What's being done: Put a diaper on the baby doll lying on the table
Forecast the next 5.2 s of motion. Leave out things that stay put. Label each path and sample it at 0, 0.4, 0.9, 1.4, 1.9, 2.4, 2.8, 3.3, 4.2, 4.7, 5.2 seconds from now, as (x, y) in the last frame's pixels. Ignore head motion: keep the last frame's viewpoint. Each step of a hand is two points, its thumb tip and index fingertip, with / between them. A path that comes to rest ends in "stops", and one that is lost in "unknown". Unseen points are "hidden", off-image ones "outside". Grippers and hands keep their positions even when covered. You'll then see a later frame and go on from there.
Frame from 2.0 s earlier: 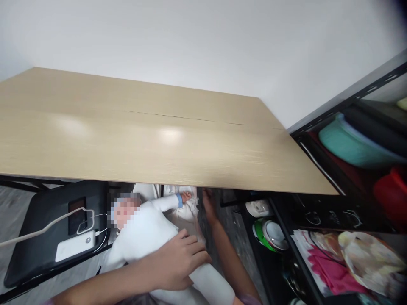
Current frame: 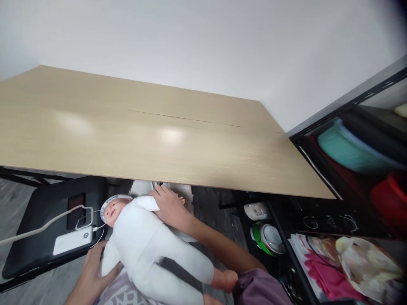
baby doll in white outfit: (146, 244) (152, 255) (170, 199) (171, 186) (172, 144) (173, 122) (173, 115) (172, 115) (173, 115) (173, 110) (173, 110)
left hand: (119, 256)/(110, 244) (112, 252)/(98, 235) (132, 186)/(127, 172) (134, 170)/(125, 161) (149, 139)/(136, 135) (153, 118)/(143, 116) (155, 112)/(145, 107) (148, 116)/(143, 106) (147, 117)/(143, 106) (148, 109)/(145, 101) unknown
right hand: (155, 205)/(151, 199) (174, 202)/(162, 191) (205, 181)/(204, 169) (205, 173)/(208, 167) (196, 143)/(202, 142) (193, 124)/(199, 123) (193, 118)/(199, 117) (194, 122)/(199, 124) (196, 122)/(201, 121) (196, 115)/(201, 114) (197, 118)/(201, 111)

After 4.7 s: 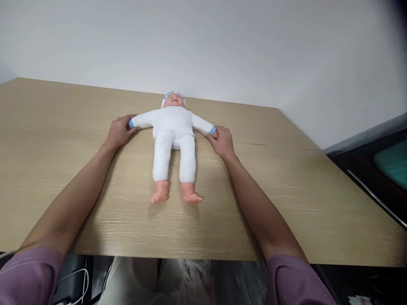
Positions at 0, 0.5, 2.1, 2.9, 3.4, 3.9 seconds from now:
white disposable diaper: (196, 283) (196, 283) (191, 300) (169, 273) (174, 280) (166, 260)
right hand: (205, 133)/(209, 130) (205, 136)/(210, 126) outside/(205, 290) outside/(177, 276) (170, 274)/(172, 237) (149, 245)/(154, 210)

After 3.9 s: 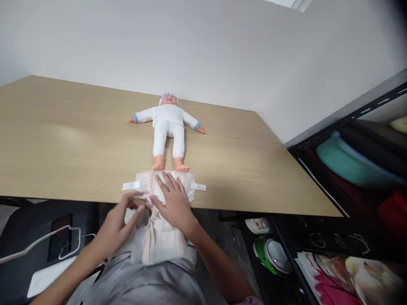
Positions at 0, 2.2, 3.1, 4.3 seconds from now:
baby doll in white outfit: (169, 120) (174, 104) (167, 119) (168, 128)
white disposable diaper: (162, 216) (168, 149) (164, 145) (165, 145)
left hand: (142, 210)/(144, 195) (182, 115)/(184, 104) (144, 155)/(150, 152) (153, 155)/(153, 153)
right hand: (151, 197)/(154, 176) (161, 130)/(159, 132) (186, 157)/(177, 155) (174, 165)/(173, 151)

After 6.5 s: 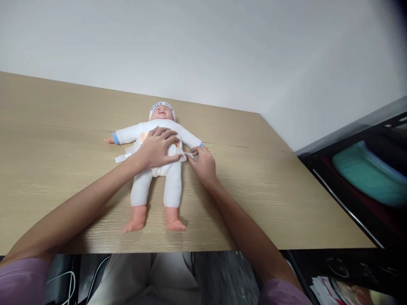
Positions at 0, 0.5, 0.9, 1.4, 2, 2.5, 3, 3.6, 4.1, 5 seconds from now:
left hand: (183, 156)/(182, 144) (182, 159)/(182, 144) (182, 160)/(180, 154) (184, 158)/(184, 137) (182, 158)/(184, 134) (183, 158)/(182, 138) (181, 156)/(181, 138) (133, 151)/(133, 143) (130, 161)/(118, 162) (152, 137)/(145, 144)
right hand: (188, 155)/(190, 154) (185, 156)/(192, 156) (186, 156)/(192, 160) (186, 147)/(190, 154) (177, 145)/(180, 147) (180, 143)/(180, 145) (183, 154)/(171, 141) (180, 149)/(174, 140) (139, 147)/(140, 138) (140, 146)/(141, 120)

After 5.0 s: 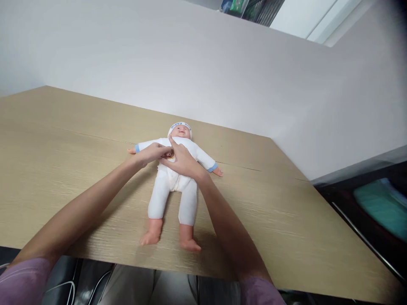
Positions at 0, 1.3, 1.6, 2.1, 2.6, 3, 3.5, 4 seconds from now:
left hand: (172, 151)/(165, 157) (172, 151)/(162, 152) (170, 150)/(163, 150) (175, 199)/(167, 201) (171, 187)/(159, 187) (170, 186)/(165, 185) (170, 186)/(162, 185) (169, 182)/(158, 170)
right hand: (161, 158)/(164, 135) (176, 153)/(174, 133) (183, 152)/(179, 129) (174, 203)/(177, 198) (177, 189)/(179, 190) (180, 191)/(177, 190) (178, 193)/(180, 188) (182, 187)/(191, 184)

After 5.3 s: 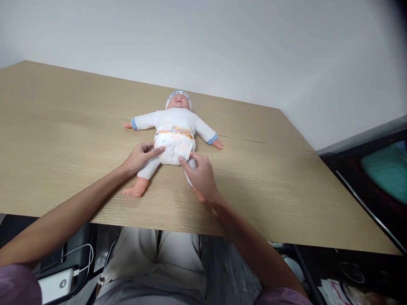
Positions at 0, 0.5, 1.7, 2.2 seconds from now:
baby doll in white outfit: (176, 130) (176, 130) (178, 132) (197, 257)
white disposable diaper: (174, 146) (174, 148) (177, 147) (227, 294)
left hand: (166, 149)/(163, 152) (164, 154)/(164, 150) (155, 128)/(149, 120) (131, 271)/(134, 239)
right hand: (180, 157)/(187, 166) (180, 161)/(183, 159) (199, 133)/(203, 130) (219, 201)/(212, 188)

